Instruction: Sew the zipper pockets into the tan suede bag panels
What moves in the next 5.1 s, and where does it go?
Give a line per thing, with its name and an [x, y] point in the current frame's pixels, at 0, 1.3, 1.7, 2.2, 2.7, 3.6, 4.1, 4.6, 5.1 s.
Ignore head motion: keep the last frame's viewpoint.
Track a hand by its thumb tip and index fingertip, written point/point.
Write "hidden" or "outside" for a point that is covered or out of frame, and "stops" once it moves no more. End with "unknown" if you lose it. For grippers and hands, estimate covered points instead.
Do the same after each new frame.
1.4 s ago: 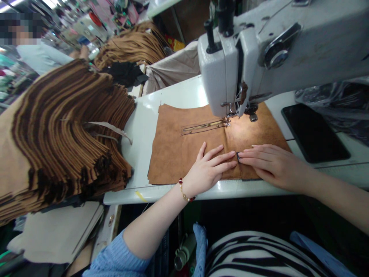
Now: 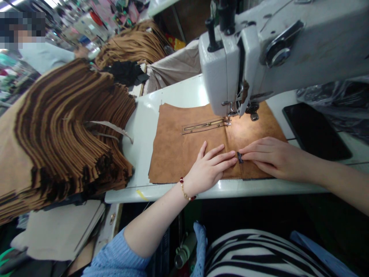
right hand: [256, 162]/[242, 159] [259, 166]/[241, 161] [258, 166]/[241, 162] [257, 165]/[240, 161] [255, 167]/[241, 164] [257, 169]/[241, 163] [260, 164]/[244, 159] [256, 165]/[240, 158] [252, 159]/[235, 150]

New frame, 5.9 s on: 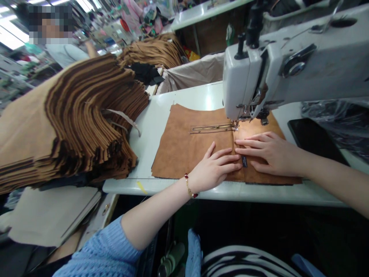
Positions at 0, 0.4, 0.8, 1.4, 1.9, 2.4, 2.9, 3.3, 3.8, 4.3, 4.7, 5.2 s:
tan suede panel with zipper: [223, 145] [223, 143] [222, 141] [221, 134] [219, 126] stops
small dark label: [244, 161] [244, 159] [243, 157] [242, 148] [240, 141] [239, 136] stops
left hand: [229, 172]/[242, 167] [229, 171]/[240, 167] [227, 167]/[240, 163] [227, 158]/[239, 154] [225, 149]/[238, 145] [225, 144]/[236, 142] [226, 146]/[237, 145] [225, 145]/[236, 145] [225, 144]/[237, 144] [225, 144]/[237, 144] [225, 145]/[237, 144] [232, 147]/[238, 144]
right hand: [252, 160]/[236, 151] [251, 159]/[235, 151] [249, 155]/[235, 146] [248, 149]/[236, 140] [247, 141]/[240, 131] [248, 136]/[240, 129] [252, 142]/[239, 140] [252, 142]/[239, 140] [254, 141]/[240, 138] [253, 142]/[238, 139] [253, 142]/[238, 139] [252, 142]/[236, 137]

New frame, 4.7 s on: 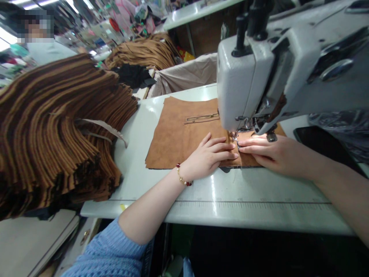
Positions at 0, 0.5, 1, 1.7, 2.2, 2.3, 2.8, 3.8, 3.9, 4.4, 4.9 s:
left hand: [223, 158]/[237, 157] [232, 161]/[239, 157] [234, 159]/[236, 156] [231, 160]/[237, 155] [231, 159]/[237, 154] [231, 160]/[237, 153] [231, 159]/[238, 153] [238, 163]/[241, 153] [238, 163]/[241, 154] [238, 162]/[240, 154] [232, 157]/[236, 151]

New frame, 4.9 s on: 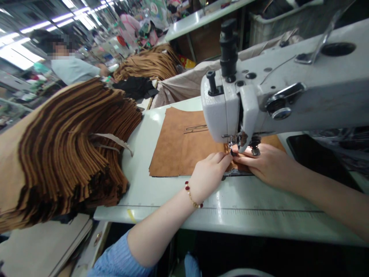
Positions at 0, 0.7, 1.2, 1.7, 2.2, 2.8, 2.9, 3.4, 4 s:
right hand: [244, 163]/[233, 160] [244, 164]/[234, 160] [247, 163]/[233, 159] [250, 160]/[234, 157] stops

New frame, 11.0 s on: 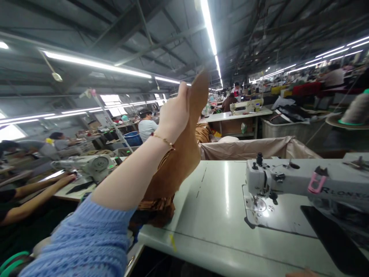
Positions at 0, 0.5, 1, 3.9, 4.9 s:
plain tan suede panel: [186, 142] [214, 198] [214, 229] [225, 199] [225, 199]
suede zipper pocket with grey lining: hidden hidden hidden [285, 275] [222, 227]
left hand: [185, 96]/[183, 91] [193, 140]/[189, 138] [215, 199]/[214, 189] [222, 219]/[220, 196] [238, 204]/[233, 206]

